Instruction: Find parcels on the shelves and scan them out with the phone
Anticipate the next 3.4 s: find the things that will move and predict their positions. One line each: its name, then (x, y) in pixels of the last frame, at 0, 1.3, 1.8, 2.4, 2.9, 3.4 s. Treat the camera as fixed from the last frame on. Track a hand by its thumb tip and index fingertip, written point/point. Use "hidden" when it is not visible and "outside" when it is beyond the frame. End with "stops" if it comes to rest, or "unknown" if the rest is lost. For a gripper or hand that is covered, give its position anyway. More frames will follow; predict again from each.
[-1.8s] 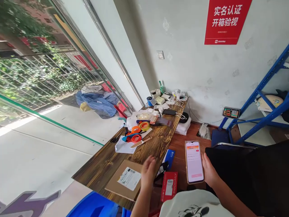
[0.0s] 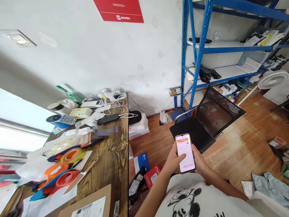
smartphone: (185, 153) (183, 157) (182, 155) (179, 155) (177, 154) (175, 157)
left hand: (186, 156)/(184, 142) (181, 149)/(179, 146) (179, 172)/(180, 146) (176, 173)/(177, 146) (175, 162)/(175, 145) (175, 146)/(172, 145)
right hand: (190, 144)/(185, 147) (188, 148)/(182, 149) (186, 148)/(182, 147) (182, 162)/(179, 148) (180, 162)/(177, 147) (181, 149)/(175, 149)

